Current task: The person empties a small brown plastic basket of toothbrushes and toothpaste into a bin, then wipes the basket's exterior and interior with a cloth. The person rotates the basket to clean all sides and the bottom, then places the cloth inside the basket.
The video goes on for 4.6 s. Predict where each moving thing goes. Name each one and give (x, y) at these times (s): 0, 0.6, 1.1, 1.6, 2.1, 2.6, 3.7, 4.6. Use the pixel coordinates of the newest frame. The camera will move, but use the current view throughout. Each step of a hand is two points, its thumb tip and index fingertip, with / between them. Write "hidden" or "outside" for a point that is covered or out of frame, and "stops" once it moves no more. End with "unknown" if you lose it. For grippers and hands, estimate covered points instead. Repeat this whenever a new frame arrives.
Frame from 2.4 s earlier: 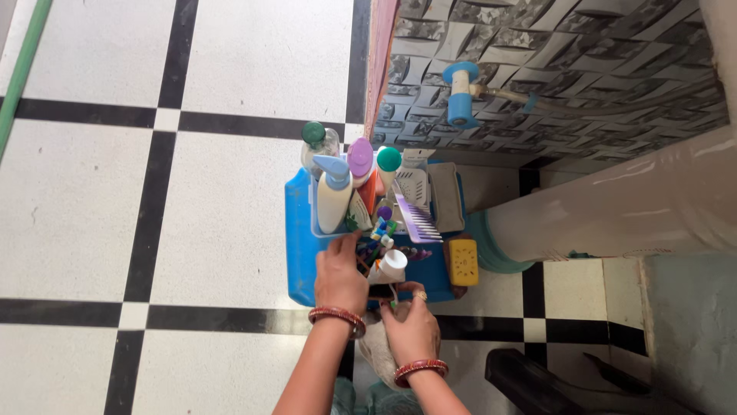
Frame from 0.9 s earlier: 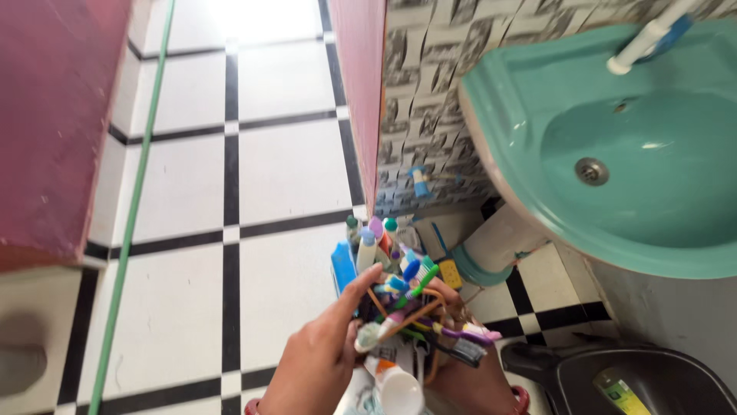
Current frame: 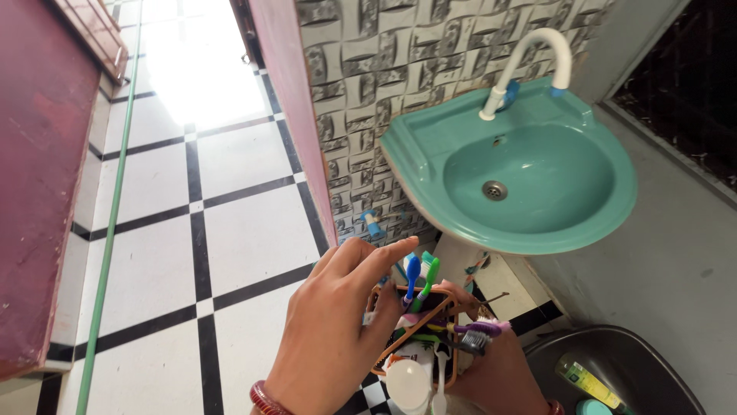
brown plastic basket with orange rim: (415, 331) (523, 317) (550, 313) (503, 293) (496, 271) (495, 251) (496, 305) (491, 325)
bunch of toothbrushes and toothpaste: (420, 334) (546, 313) (568, 314) (514, 294) (474, 224) (516, 251) (475, 289) (423, 280)
beige cloth: hidden (568, 399) (598, 389) (563, 370) (527, 365) (486, 334) (507, 388) (525, 383)
left hand: (389, 291)/(409, 240) (557, 266)/(537, 247) (570, 270)/(573, 231) (502, 234)/(513, 211) (536, 284)/(546, 262) (442, 304)/(423, 276) (524, 326)/(422, 228) (474, 279)/(384, 231)
right hand: (421, 372)/(422, 320) (525, 361)/(522, 312) (541, 354)/(538, 274) (510, 338)/(514, 248) (487, 312)/(498, 251) (480, 299)/(500, 262) (476, 353)/(497, 265) (488, 371)/(488, 271)

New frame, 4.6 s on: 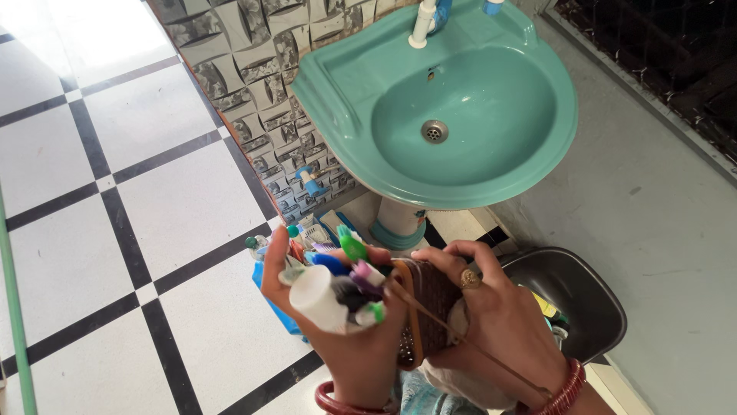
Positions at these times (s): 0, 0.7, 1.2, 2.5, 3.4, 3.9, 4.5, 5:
brown plastic basket with orange rim: (426, 311) (423, 325) (389, 308) (427, 365) (516, 406) outside outside outside
bunch of toothbrushes and toothpaste: (336, 290) (327, 303) (316, 363) (256, 300) (404, 313) (471, 342) (504, 345) (558, 292)
beige cloth: (463, 371) (462, 403) (474, 316) (484, 362) outside outside outside outside
left hand: (396, 277)/(281, 236) (387, 301)/(291, 236) (340, 358)/(270, 303) (222, 267)/(192, 228) (369, 276)/(367, 283) (447, 312)/(418, 312) (483, 322)/(435, 331) (542, 270)/(510, 276)
right hand: (426, 362)/(419, 250) (421, 381)/(400, 291) (415, 386)/(413, 341) (445, 399)/(458, 311) outside/(571, 368) outside outside outside

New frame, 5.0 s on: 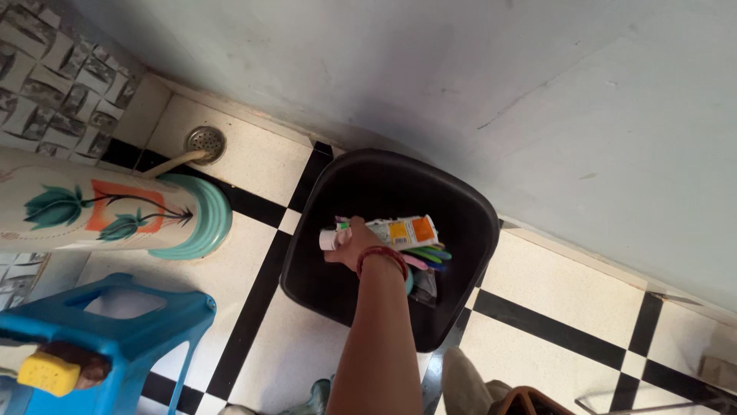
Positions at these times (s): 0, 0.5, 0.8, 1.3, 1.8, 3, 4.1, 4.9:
brown plastic basket with orange rim: (530, 405) (514, 385) (513, 374) (511, 331) outside hidden hidden hidden
bunch of toothbrushes and toothpaste: (389, 239) (399, 227) (403, 243) (408, 253) stops
beige cloth: (465, 386) (451, 371) (449, 359) (440, 384) outside hidden hidden hidden
left hand: (361, 220)/(334, 243) (393, 205)/(365, 228) (387, 223)/(364, 238) (396, 337)/(394, 291) outside/(281, 382) unknown
right hand: (551, 402)/(589, 368) (555, 382)/(594, 356) (558, 369)/(603, 347) (541, 317)/(625, 297) outside unknown

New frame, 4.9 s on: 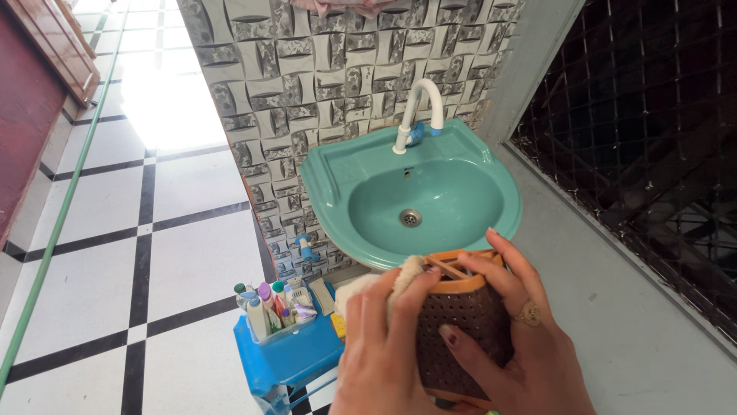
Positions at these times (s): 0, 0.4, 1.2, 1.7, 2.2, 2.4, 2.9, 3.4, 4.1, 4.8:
brown plastic basket with orange rim: (461, 329) (469, 346) (472, 353) (514, 334) (516, 327) (518, 331) (535, 340) (521, 352) (495, 353) (509, 342)
beige cloth: (386, 288) (394, 335) (396, 303) (411, 296) (468, 300) (474, 307) (412, 345) (420, 356) (436, 336) (447, 327)
left hand: (460, 373)/(428, 268) (440, 409)/(393, 267) (423, 367)/(449, 286) (467, 323)/(456, 256) (476, 327)/(500, 311) (475, 333)/(500, 318) (379, 297)/(383, 287) (405, 346)/(386, 281) (454, 316)/(437, 279) (465, 317)/(439, 252)
right hand: (450, 332)/(468, 262) (471, 414)/(508, 246) (489, 407)/(530, 259) (459, 344)/(503, 256) (487, 355)/(520, 274) (488, 359)/(521, 280) (533, 344)/(563, 261) (525, 353)/(548, 266) (479, 367)/(531, 269) (489, 366)/(545, 268)

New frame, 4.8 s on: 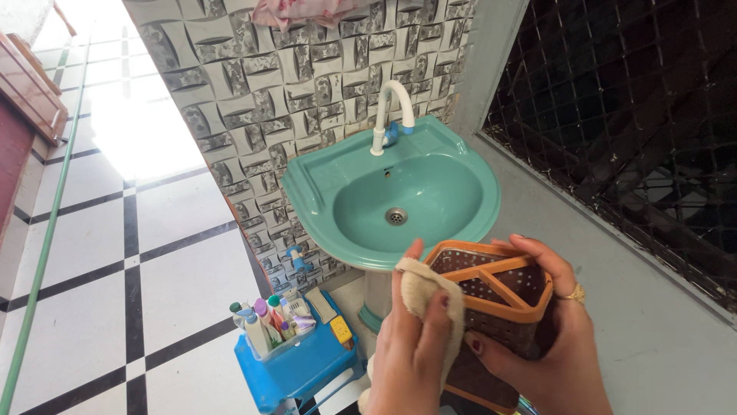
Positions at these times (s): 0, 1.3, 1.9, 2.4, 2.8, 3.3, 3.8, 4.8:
brown plastic basket with orange rim: (489, 317) (566, 272) (552, 254) (560, 234) (552, 234) (542, 242) (561, 245) (519, 274)
beige cloth: (431, 311) (509, 311) (525, 325) (530, 304) (509, 298) (545, 357) (523, 359) (432, 301)
left hand: (445, 299)/(415, 241) (476, 242)/(478, 220) (525, 301)/(533, 267) (527, 329)/(538, 285) (509, 325)/(519, 279) (544, 342)/(554, 317) (508, 325)/(503, 307) (443, 337)/(444, 310)
right hand: (474, 342)/(514, 243) (612, 261)/(554, 241) (612, 237)/(548, 228) (626, 216)/(565, 204) (619, 217)/(566, 199) (610, 234)/(546, 222) (625, 231)/(562, 209) (597, 256)/(519, 238)

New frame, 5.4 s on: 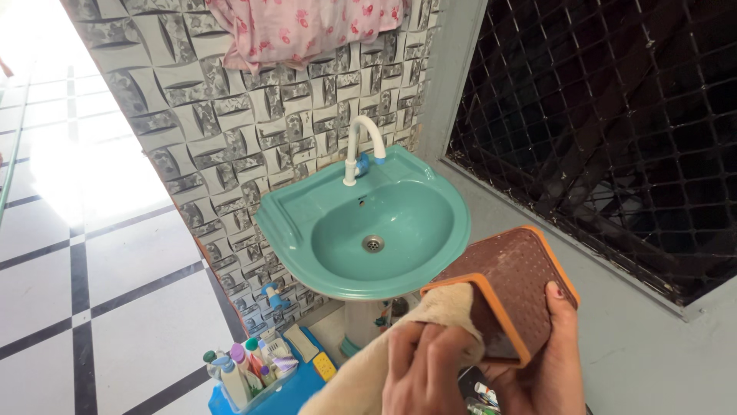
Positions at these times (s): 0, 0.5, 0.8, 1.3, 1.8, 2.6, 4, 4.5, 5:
brown plastic basket with orange rim: (507, 290) (490, 296) (485, 275) (499, 267) (464, 259) (504, 256) (471, 251) (461, 260) (464, 274)
beige cloth: (403, 340) (438, 326) (459, 342) (443, 365) (416, 308) (426, 324) (430, 298) (403, 324) (426, 307)
left hand: (468, 358)/(463, 336) (490, 367)/(481, 336) (483, 403)/(501, 392) (434, 368)/(428, 321) (508, 379)/(502, 310) (472, 365)/(507, 328) (444, 340)/(451, 291) (475, 351)/(484, 317) (445, 357)/(455, 315)
right hand: (563, 285)/(513, 276) (539, 288)/(488, 285) (542, 263)/(506, 261) (569, 254)/(507, 247) (520, 270)/(460, 272) (545, 267)/(540, 245) (516, 261)/(461, 251) (510, 276)/(445, 274) (523, 294)/(458, 276)

